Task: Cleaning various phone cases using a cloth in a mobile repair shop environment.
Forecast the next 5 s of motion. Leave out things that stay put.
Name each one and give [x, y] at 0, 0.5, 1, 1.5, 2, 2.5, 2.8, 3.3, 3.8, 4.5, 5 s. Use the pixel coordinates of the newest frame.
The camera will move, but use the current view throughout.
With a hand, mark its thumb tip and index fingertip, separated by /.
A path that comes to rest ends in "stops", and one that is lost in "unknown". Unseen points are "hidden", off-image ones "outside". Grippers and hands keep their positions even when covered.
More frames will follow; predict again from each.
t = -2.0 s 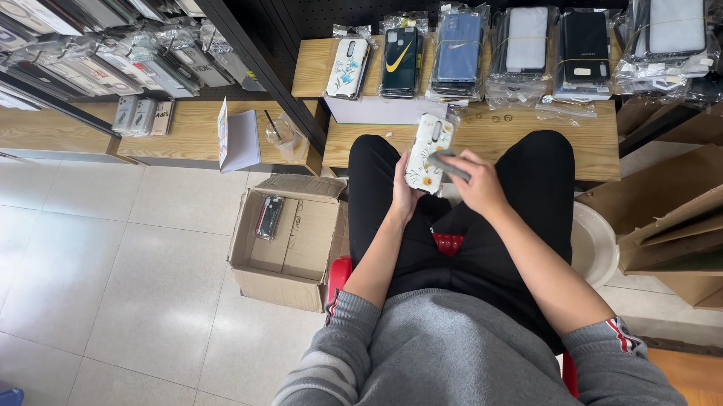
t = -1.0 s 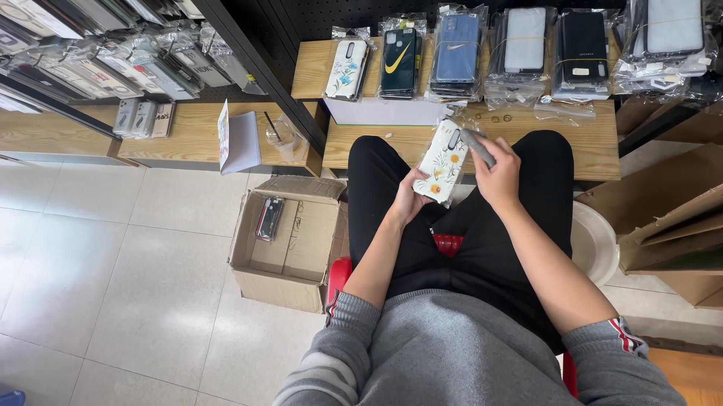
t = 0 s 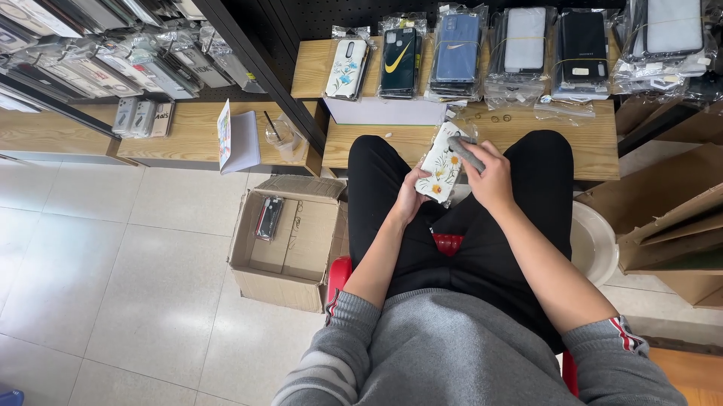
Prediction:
white daisy-print phone case in clear plastic sleeve: [442, 162] [436, 164] [434, 163] [448, 175] [433, 158] [452, 175] [442, 164] [441, 160] [433, 159] [420, 152] [435, 157]
folded gray cleaning cloth: [465, 153] [433, 177] [432, 181] [467, 153] [430, 182] [477, 148] [478, 148] [461, 154] [430, 181] [425, 187] [460, 156]
left hand: [431, 173]/[437, 160] [403, 150]/[432, 157] [403, 143]/[432, 150] [429, 152]/[452, 158] [402, 146]/[424, 147] [448, 154]/[450, 167] [430, 156]/[447, 159] [427, 153]/[446, 159] [397, 148]/[426, 150] [395, 145]/[414, 143] [424, 154]/[437, 154]
right hand: [463, 158]/[458, 144] [441, 183]/[427, 169] [435, 184]/[420, 172] [464, 157]/[459, 141] [434, 185]/[423, 175] [473, 150]/[473, 137] [473, 149]/[474, 139] [460, 159]/[455, 145] [436, 187]/[422, 176] [431, 190]/[419, 182] [462, 162]/[453, 145]

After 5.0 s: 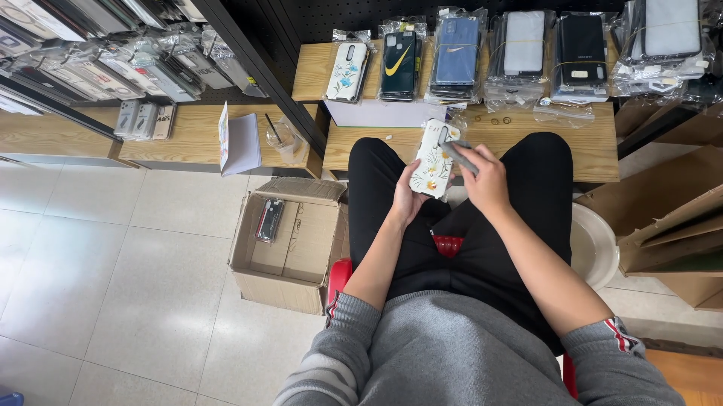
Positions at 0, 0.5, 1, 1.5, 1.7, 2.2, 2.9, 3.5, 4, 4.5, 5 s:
white daisy-print phone case in clear plastic sleeve: [435, 159] [437, 164] [445, 170] [439, 162] [444, 171] [428, 157] [446, 168] [452, 183] [438, 168] [446, 178] [445, 173]
folded gray cleaning cloth: [460, 158] [436, 177] [465, 155] [443, 170] [467, 155] [455, 163] [475, 152] [470, 153] [435, 181] [454, 163] [447, 169]
left hand: [424, 156]/[437, 156] [415, 156]/[430, 162] [437, 168]/[448, 160] [426, 167]/[439, 165] [437, 168]/[450, 161] [433, 163]/[415, 151] [441, 166]/[440, 156] [451, 168]/[453, 162] [403, 155]/[430, 164] [416, 152]/[446, 160] [411, 154]/[440, 158]
right hand: [462, 163]/[453, 147] [443, 181]/[428, 168] [464, 157]/[457, 143] [445, 176]/[432, 160] [467, 157]/[461, 142] [453, 164]/[445, 153] [472, 155]/[469, 141] [462, 155]/[464, 146] [438, 184]/[428, 174] [456, 172]/[445, 154] [451, 176]/[437, 161]

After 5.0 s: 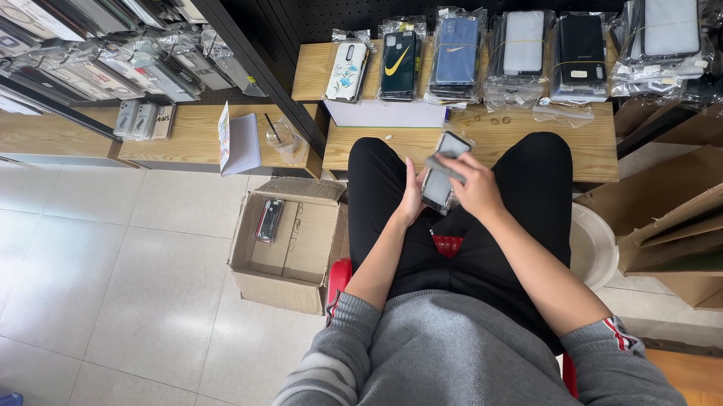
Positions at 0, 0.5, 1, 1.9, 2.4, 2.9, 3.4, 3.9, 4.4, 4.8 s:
white daisy-print phone case in clear plastic sleeve: [444, 173] [427, 162] [445, 171] [435, 165] [425, 161] [435, 166] [422, 160] [430, 164] [420, 160] [431, 165]
folded gray cleaning cloth: [446, 169] [431, 184] [464, 156] [445, 173] [441, 178] [458, 160] [446, 173] [455, 163] [452, 169] [462, 159]
left hand: [410, 154]/[440, 158] [393, 153]/[420, 150] [417, 152]/[447, 153] [401, 153]/[426, 151] [396, 150]/[417, 147] [414, 153]/[430, 153] [394, 151]/[417, 146] [402, 151]/[424, 151] [386, 153]/[411, 149] [398, 153]/[425, 153]
right hand: [450, 175]/[437, 161] [436, 190]/[426, 180] [463, 161]/[462, 152] [445, 175]/[436, 168] [439, 183]/[428, 173] [456, 166]/[449, 154] [441, 175]/[433, 168] [455, 168]/[446, 157] [445, 170]/[439, 161] [459, 161]/[452, 152]

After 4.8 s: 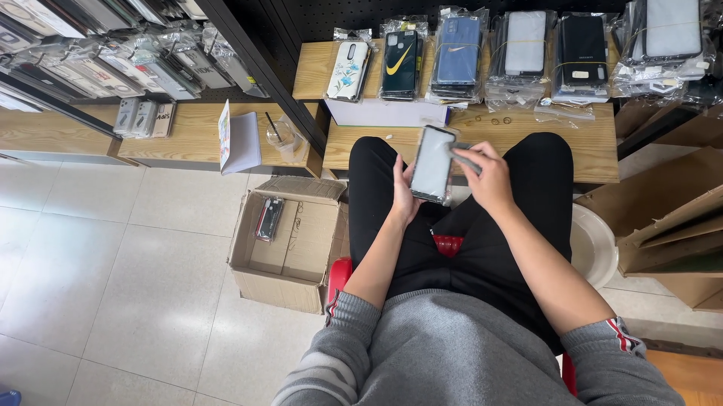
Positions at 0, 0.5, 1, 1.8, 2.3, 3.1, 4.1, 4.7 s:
white daisy-print phone case in clear plastic sleeve: [433, 165] [424, 159] [409, 158] [448, 177] [445, 175] [438, 171] [426, 162] [440, 173]
folded gray cleaning cloth: [464, 159] [443, 177] [429, 186] [471, 151] [444, 173] [436, 180] [466, 158] [464, 156]
left hand: [400, 152]/[426, 153] [393, 155]/[414, 152] [378, 158]/[399, 152] [427, 155]/[444, 163] [411, 152]/[439, 163] [404, 155]/[433, 163] [423, 156]/[425, 156] [436, 164]/[428, 163]
right hand: [461, 161]/[455, 152] [443, 180]/[430, 172] [433, 191]/[422, 186] [471, 155]/[466, 144] [445, 179]/[430, 171] [438, 184]/[425, 177] [458, 156]/[454, 146] [462, 161]/[454, 150]

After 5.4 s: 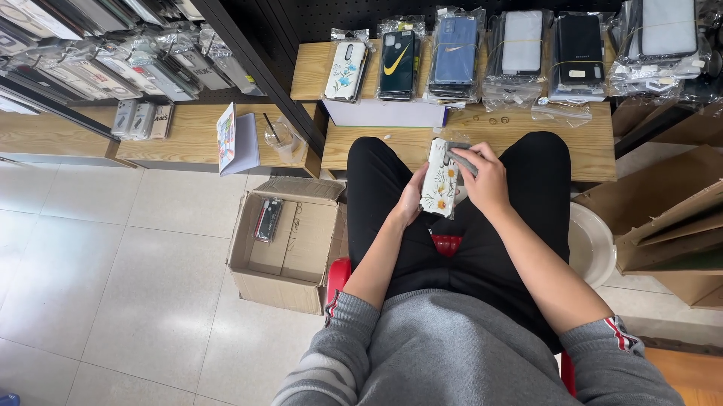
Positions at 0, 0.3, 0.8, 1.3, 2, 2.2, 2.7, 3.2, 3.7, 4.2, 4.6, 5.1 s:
white daisy-print phone case in clear plastic sleeve: [441, 177] [426, 170] [442, 181] [448, 186] [433, 174] [420, 168] [437, 175] [407, 165] [406, 165] [432, 177] [412, 165] [415, 165]
folded gray cleaning cloth: [461, 159] [440, 176] [459, 160] [466, 155] [449, 167] [439, 176] [464, 157] [443, 179] [440, 181] [442, 174] [424, 193] [443, 177]
left hand: [434, 160]/[443, 161] [415, 154]/[420, 152] [438, 162]/[443, 162] [450, 164]/[453, 168] [419, 158]/[433, 161] [403, 155]/[420, 159] [421, 160]/[438, 168] [389, 153]/[398, 154] [388, 153]/[406, 153] [426, 152]/[439, 160] [399, 154]/[418, 155] [397, 156]/[415, 155]
right hand: [460, 163]/[453, 152] [438, 179]/[428, 171] [455, 162]/[448, 151] [463, 157]/[458, 146] [448, 170]/[441, 161] [437, 180]/[426, 171] [461, 159]/[456, 150] [435, 182]/[428, 176] [430, 183]/[424, 177] [437, 175]/[430, 168] [419, 196]/[409, 192] [437, 178]/[430, 171]

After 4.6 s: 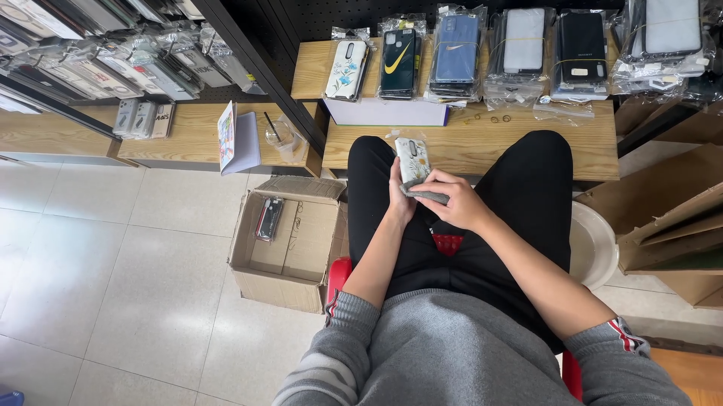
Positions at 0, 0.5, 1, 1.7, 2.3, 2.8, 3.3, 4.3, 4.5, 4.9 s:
white daisy-print phone case in clear plastic sleeve: [413, 165] [416, 164] [414, 165] [423, 169] [427, 172] [432, 177] [436, 177] [433, 169] [440, 175] [421, 164]
folded gray cleaning cloth: [425, 193] [444, 176] [439, 179] [444, 173] [440, 176] [448, 170] [451, 167] [451, 165] [467, 155] [447, 168]
left hand: [400, 154]/[419, 154] [398, 155]/[417, 154] [396, 154]/[416, 154] [405, 155]/[429, 156] [417, 156]/[434, 162] [431, 160]/[440, 166] [433, 156]/[445, 162] [427, 163]/[439, 166] [437, 170]/[440, 162] [415, 157]/[426, 160]
right hand: [420, 196]/[410, 191] [439, 178]/[431, 170] [433, 180]/[426, 175] [440, 173]/[433, 167] [438, 177]/[427, 170] [442, 170]/[435, 162] [444, 167]/[438, 158] [450, 170]/[442, 159] [464, 157]/[459, 147] [441, 172]/[436, 165]

